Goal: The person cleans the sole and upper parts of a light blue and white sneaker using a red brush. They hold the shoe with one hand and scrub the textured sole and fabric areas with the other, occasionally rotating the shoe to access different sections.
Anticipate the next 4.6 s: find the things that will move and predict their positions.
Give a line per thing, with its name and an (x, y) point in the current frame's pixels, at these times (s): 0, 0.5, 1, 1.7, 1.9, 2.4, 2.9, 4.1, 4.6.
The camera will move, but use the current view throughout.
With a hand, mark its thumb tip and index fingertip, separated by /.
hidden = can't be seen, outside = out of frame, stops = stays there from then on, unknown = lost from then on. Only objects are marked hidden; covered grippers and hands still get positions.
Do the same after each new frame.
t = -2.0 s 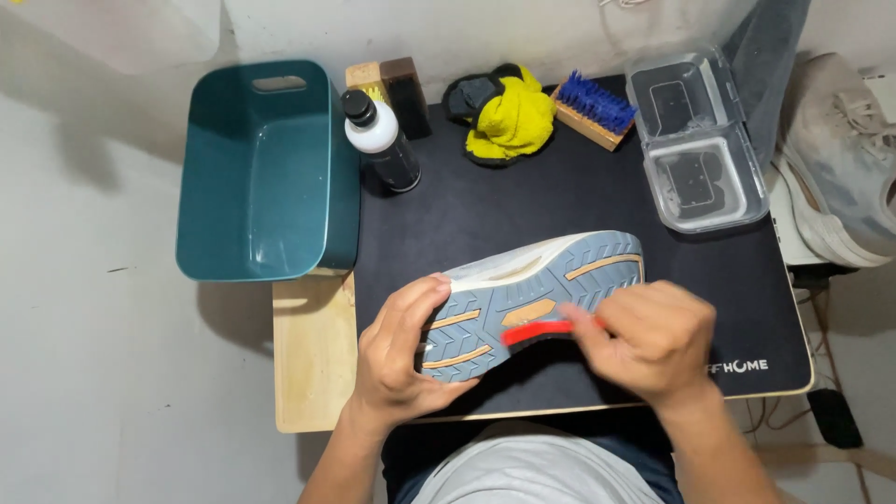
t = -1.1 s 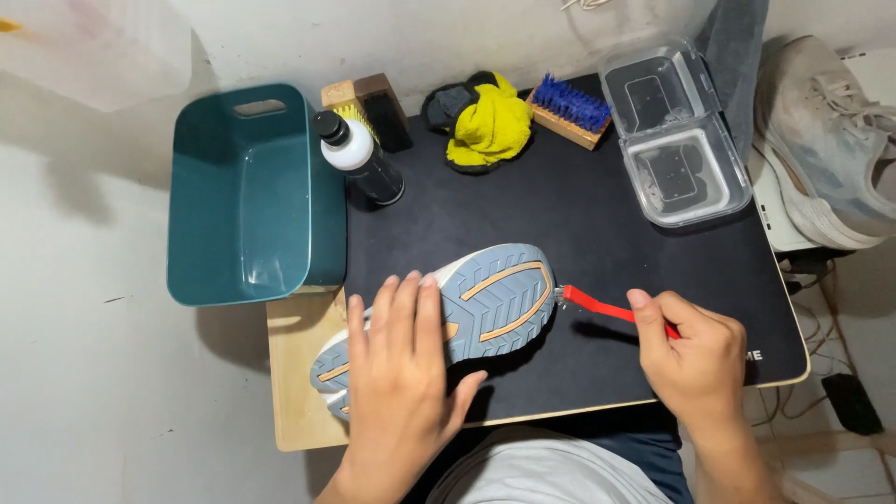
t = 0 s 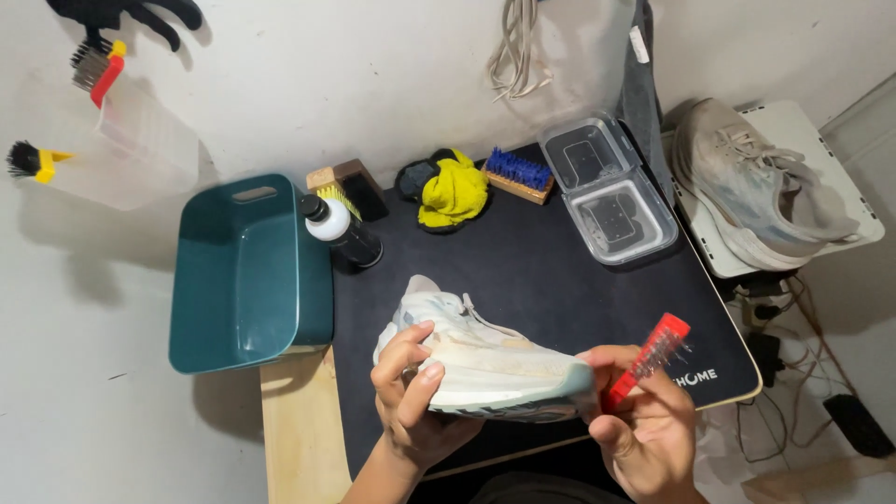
light blue and white sneaker: (479, 364) (528, 348) (521, 346) (509, 360) (507, 363) (517, 360) (535, 365) (408, 376) (402, 366)
red long-handled brush: (624, 384) (681, 382) (693, 371) (663, 349) (655, 350) (664, 330) (666, 326) (460, 378) (424, 302)
left hand: (482, 388)/(436, 373) (496, 372)/(457, 313) (458, 378)/(411, 296) (443, 391)/(397, 333) (431, 381)/(393, 335) (387, 387)/(377, 343) (444, 426)/(375, 353) (397, 443)/(355, 347) (391, 431)/(354, 332)
right hand: (598, 426)/(587, 361) (639, 380)/(634, 341) (656, 351)/(642, 315) (655, 341)/(632, 331) (651, 342)/(623, 332) (663, 331)/(631, 323) (670, 327)/(635, 317) (435, 351)/(489, 369) (402, 284)/(444, 294)

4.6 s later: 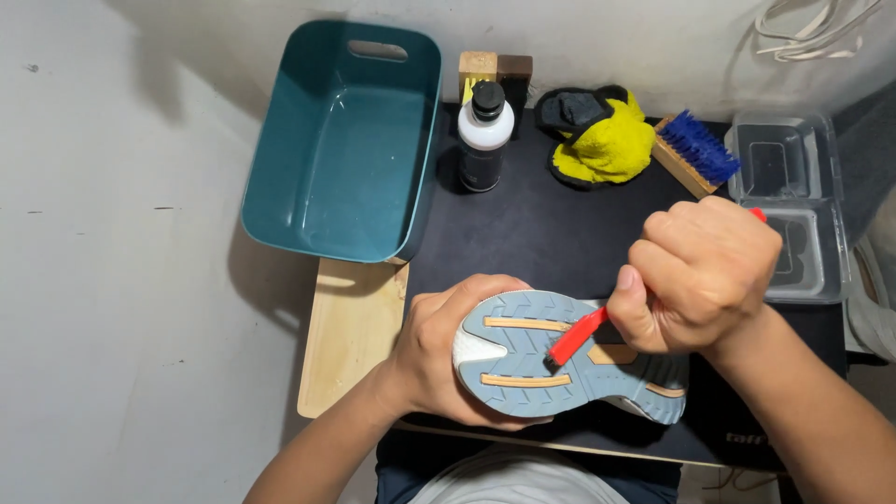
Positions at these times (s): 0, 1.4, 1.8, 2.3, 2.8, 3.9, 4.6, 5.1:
light blue and white sneaker: (581, 356) (580, 342) (554, 335) (573, 337) (580, 354) (633, 366) (604, 363) (592, 335)
red long-handled brush: (644, 291) (652, 296) (598, 321) (619, 296) (560, 284) (774, 400) (762, 395) (781, 385)
left hand: (543, 424)/(522, 288) (545, 399)/(517, 279) (548, 396)/(517, 275) (553, 386)/(514, 268) (561, 382)/(518, 268) (575, 424)/(546, 310) (539, 423)/(529, 315) (544, 392)/(504, 307)
right hand: (632, 260)/(668, 290) (624, 272)/(653, 302) (556, 305)/(602, 326) (583, 268)/(629, 295) (511, 274)/(561, 282) (712, 367)/(743, 410) (762, 363)/(718, 376) (746, 379)/(735, 362)

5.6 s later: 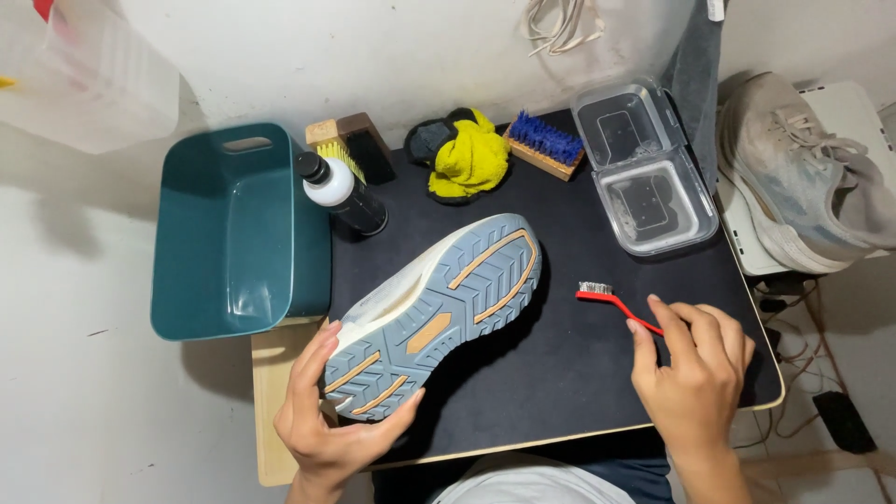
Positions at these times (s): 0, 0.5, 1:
light blue and white sneaker: (431, 316) (436, 297) (443, 307)
red long-handled brush: (652, 326) (626, 329) (626, 329)
left hand: (417, 387)/(332, 339) (444, 363)/(391, 342) (451, 378)/(402, 372)
right hand: (641, 318)/(651, 303) (468, 407)/(463, 395) (454, 424)/(445, 421)

